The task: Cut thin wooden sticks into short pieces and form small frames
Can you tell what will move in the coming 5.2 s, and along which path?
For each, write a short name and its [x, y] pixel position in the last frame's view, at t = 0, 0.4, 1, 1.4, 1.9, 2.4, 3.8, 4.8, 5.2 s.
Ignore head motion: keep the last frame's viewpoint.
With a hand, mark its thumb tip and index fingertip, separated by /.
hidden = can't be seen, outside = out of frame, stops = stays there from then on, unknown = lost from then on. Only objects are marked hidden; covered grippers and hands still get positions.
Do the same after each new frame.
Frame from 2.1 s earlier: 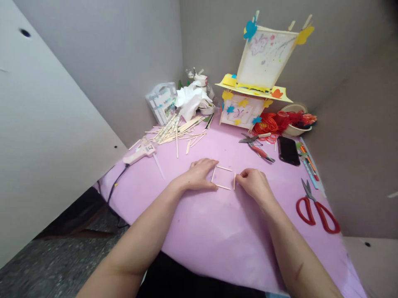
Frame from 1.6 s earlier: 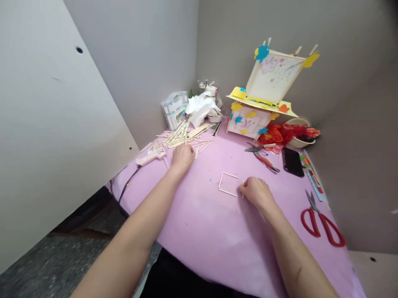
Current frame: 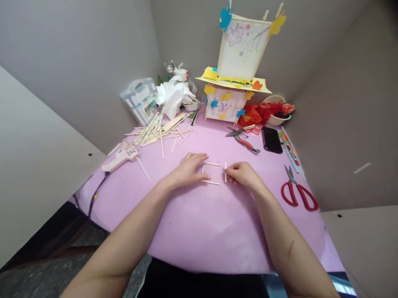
left hand: [210, 178]/[210, 157] [206, 184]/[210, 163] [207, 184]/[210, 165] [208, 184]/[211, 165] [200, 182]/[205, 160] [201, 182]/[207, 162] stops
right hand: [226, 172]/[227, 177] [222, 173]/[225, 178] [221, 174]/[223, 178] [221, 174]/[223, 178] [228, 174]/[228, 172] [224, 181]/[223, 170] [224, 181]/[224, 168] [221, 186]/[220, 163] [221, 185]/[220, 163]

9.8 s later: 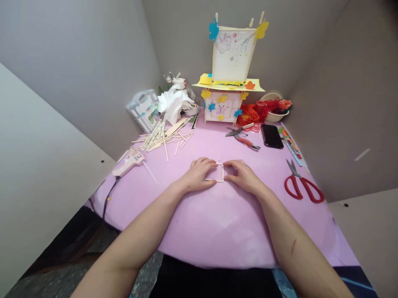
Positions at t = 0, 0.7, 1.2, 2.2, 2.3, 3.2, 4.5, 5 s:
left hand: [216, 182]/[220, 168] [180, 145]/[179, 143] [191, 161]/[191, 166] [192, 164]/[192, 166] stops
right hand: [225, 177]/[223, 165] [226, 175]/[225, 165] [229, 173]/[227, 164] [186, 133]/[184, 135] [185, 132]/[184, 133] [170, 138]/[173, 140] [159, 140]/[153, 142] [143, 138]/[142, 141]

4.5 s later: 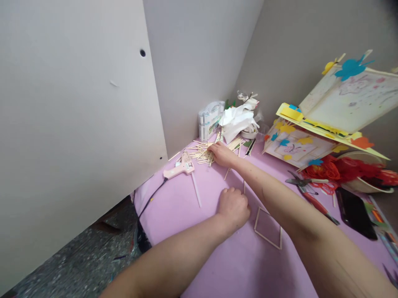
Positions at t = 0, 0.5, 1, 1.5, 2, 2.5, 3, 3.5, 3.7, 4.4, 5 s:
short wooden stick: hidden [198, 145] [218, 133] [294, 210] [311, 237] [307, 237] [308, 234] [307, 234] [309, 235] [309, 235] [309, 225]
short wooden stick: hidden hidden hidden hidden hidden hidden hidden [223, 134] [246, 163] [258, 165] hidden
left hand: [247, 205]/[243, 204] [247, 203]/[245, 203] [246, 205]/[243, 204] [247, 195]/[244, 189] [232, 173]/[221, 160] [224, 164]/[221, 157] [211, 148]/[208, 145] [224, 147]/[221, 148] [243, 171]/[244, 171] [256, 179]/[260, 180] unknown
right hand: [215, 154]/[207, 153] [201, 145]/[198, 147] [216, 133]/[215, 131] [293, 207]/[291, 195] [311, 233]/[311, 220] [306, 233]/[306, 221] [310, 230]/[306, 220] [310, 230]/[305, 219] [309, 230]/[305, 220] [311, 232]/[307, 220] [310, 231]/[305, 217]

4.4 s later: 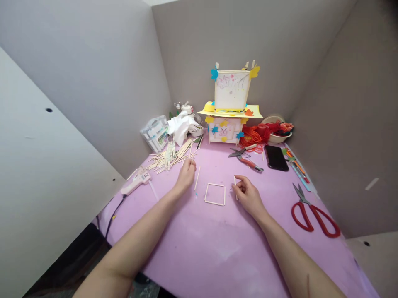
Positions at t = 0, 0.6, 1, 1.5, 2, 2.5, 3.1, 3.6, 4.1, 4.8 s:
short wooden stick: [236, 188] [234, 182] [233, 182] [234, 182] [235, 180] [236, 181] [226, 202] [232, 209] [226, 202] [205, 191]
short wooden stick: [190, 155] hidden hidden hidden [209, 142] [204, 179] [222, 200] [231, 210] [224, 202] [203, 192]
right hand: [234, 185]/[234, 179] [235, 185]/[232, 178] [235, 186]/[232, 178] [235, 186]/[232, 177] [235, 185]/[233, 175] [235, 185]/[235, 177] [221, 207]/[226, 194] [237, 187]/[238, 182] [236, 188]/[235, 187] [232, 195]/[230, 196]

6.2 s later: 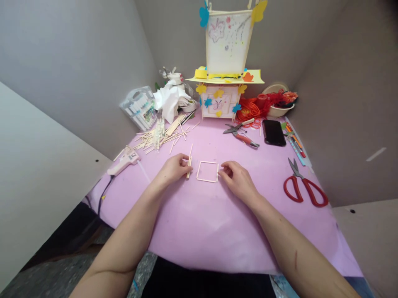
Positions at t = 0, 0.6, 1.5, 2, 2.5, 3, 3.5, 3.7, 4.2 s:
short wooden stick: [217, 172] [220, 167] [236, 170] hidden hidden hidden hidden hidden hidden
short wooden stick: [190, 167] [203, 164] [210, 164] [219, 173] [217, 172] stops
short wooden stick: [188, 167] [201, 165] [204, 168] [195, 164] [199, 167] hidden hidden hidden hidden
left hand: [193, 169]/[191, 162] [199, 169]/[203, 164] [209, 170]/[208, 163] [196, 169]/[195, 159] [197, 169]/[198, 163] [195, 171]/[199, 167] [204, 181]/[206, 160] [208, 182]/[209, 164] [213, 176]/[210, 164]
right hand: [222, 172]/[221, 169] [222, 169]/[223, 171] [211, 168]/[210, 171] [219, 170]/[220, 170] [219, 170]/[217, 170] [214, 182]/[216, 166] [214, 182]/[214, 165] [217, 182]/[215, 166] [217, 180]/[215, 168]

